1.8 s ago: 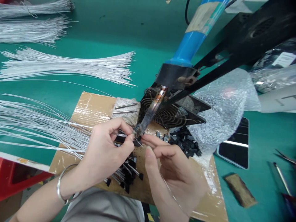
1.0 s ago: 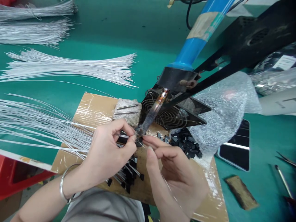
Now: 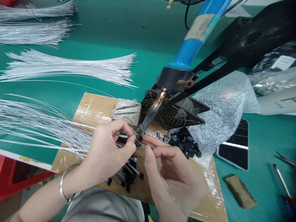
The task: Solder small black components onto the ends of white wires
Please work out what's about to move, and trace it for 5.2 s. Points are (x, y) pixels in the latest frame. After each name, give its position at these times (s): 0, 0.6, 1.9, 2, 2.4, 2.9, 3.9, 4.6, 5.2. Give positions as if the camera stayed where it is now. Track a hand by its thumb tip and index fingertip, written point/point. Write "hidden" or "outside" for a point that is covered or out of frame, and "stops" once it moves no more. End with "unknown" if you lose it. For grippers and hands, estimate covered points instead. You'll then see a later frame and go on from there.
thin solder wire: (166, 186) (166, 186) (163, 186) (162, 183) (159, 182) (158, 181) stops
right hand: (146, 149)/(148, 158) (146, 148)/(148, 157) (146, 148)/(145, 156) (146, 148)/(146, 156) (143, 149)/(145, 156) (144, 148)/(144, 154) stops

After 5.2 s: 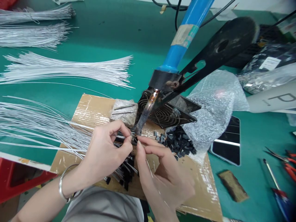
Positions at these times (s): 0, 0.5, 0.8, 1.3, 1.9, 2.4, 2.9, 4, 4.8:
white wire pair with black component: (120, 137) (120, 137) (120, 137) (121, 137) (115, 145) (115, 153) (114, 153) hidden hidden
thin solder wire: (152, 175) (153, 175) (152, 176) (154, 177) (156, 170) (155, 183) (155, 183) hidden (211, 191)
left hand: (129, 139)/(129, 142) (128, 138)/(129, 142) (129, 138)/(129, 141) (130, 139)/(130, 142) (122, 143)/(122, 148) (122, 152)/(121, 158) (121, 152)/(119, 157) (98, 85)/(104, 87) (91, 79)/(96, 77)
right hand: (140, 144)/(140, 150) (139, 144)/(139, 150) (139, 144)/(139, 151) (140, 144)/(140, 149) (163, 150)/(145, 152) (136, 153)/(132, 162) (135, 153)/(130, 162) (212, 156)/(178, 153) (201, 152)/(178, 152)

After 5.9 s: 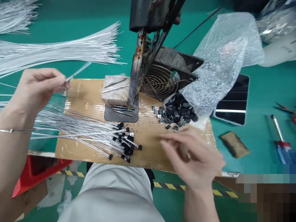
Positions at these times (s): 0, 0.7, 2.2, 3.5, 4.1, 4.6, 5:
thin solder wire: (188, 154) (175, 166) (166, 162) (148, 156) (171, 162) (165, 164) (160, 165)
white wire pair: (68, 79) (93, 116) (93, 121) (105, 133) (106, 132) (104, 133) (109, 134)
left hand: (70, 78)/(64, 84) (91, 116)/(90, 118) (93, 121)/(93, 124) (101, 136)/(111, 134) (112, 134)/(115, 139) (110, 133)/(111, 138) (109, 133)/(113, 137)
right hand: (163, 138)/(161, 136) (146, 144)/(140, 145) (142, 137)/(135, 141) (125, 136)/(126, 150) (154, 144)/(142, 150) (123, 164)/(114, 161) (133, 152)/(130, 147)

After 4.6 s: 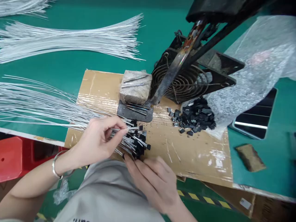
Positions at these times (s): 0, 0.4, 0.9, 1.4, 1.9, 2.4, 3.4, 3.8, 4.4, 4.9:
thin solder wire: (183, 168) (177, 168) (171, 168) (172, 166) (172, 168) (174, 165) (173, 159) (173, 159) (176, 155) (175, 156)
white wire pair: (118, 128) (123, 130) (124, 132) (122, 129) (122, 129) (124, 134) (124, 133) (124, 134) (124, 137) (126, 134)
left hand: (124, 130)/(124, 135) (123, 130)/(128, 134) (122, 134)/(129, 136) (122, 132)/(127, 135) (123, 129)/(127, 133) (134, 135)/(132, 143) (137, 132)/(132, 140) (137, 134)/(131, 141) (137, 137)/(131, 146) (136, 133)/(134, 141)
right hand: (134, 162)/(124, 157) (146, 152)/(145, 146) (145, 142)/(143, 155) (147, 141)/(145, 155) (146, 140)/(144, 154) (144, 142)/(140, 146) (146, 138)/(139, 136) (143, 137)/(141, 139) (144, 138)/(141, 144) (147, 136)/(140, 140)

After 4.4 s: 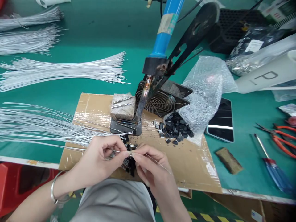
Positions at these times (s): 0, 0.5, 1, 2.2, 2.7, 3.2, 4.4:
left hand: (128, 151)/(124, 160) (127, 148)/(126, 156) (126, 148)/(125, 156) (125, 146)/(124, 153) (125, 148)/(126, 155) stops
right hand: (133, 151)/(132, 158) (136, 149)/(132, 154) (135, 149)/(132, 153) (134, 149)/(131, 151) (134, 150)/(131, 153) stops

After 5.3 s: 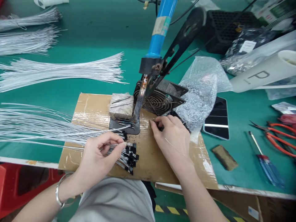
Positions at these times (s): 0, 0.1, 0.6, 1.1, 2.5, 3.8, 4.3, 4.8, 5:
thin solder wire: (168, 142) (168, 144) (176, 162) (161, 166) (164, 166) (160, 166) (158, 157) (162, 161) (162, 148)
white wire pair: (114, 144) (114, 144) (114, 141) (116, 141) (115, 141) (117, 139) (118, 133) (118, 130) (118, 129)
small black component: (152, 121) (153, 121) (149, 140) (134, 143) (138, 143) (134, 141) (134, 134) (134, 131) (134, 130)
left hand: (122, 143)/(123, 146) (122, 144)/(124, 147) (122, 140)/(124, 143) (125, 140)/(125, 142) (124, 141)/(124, 144) (127, 138)/(126, 143) (127, 132)/(127, 136) (128, 130)/(127, 134) (127, 129)/(127, 133)
right hand: (154, 119)/(154, 122) (155, 120)/(154, 123) (150, 135)/(151, 136) (135, 143)/(132, 143) (139, 140)/(137, 140) (140, 136)/(133, 137) (156, 141)/(151, 144) (151, 137)/(148, 138) (165, 134)/(149, 144)

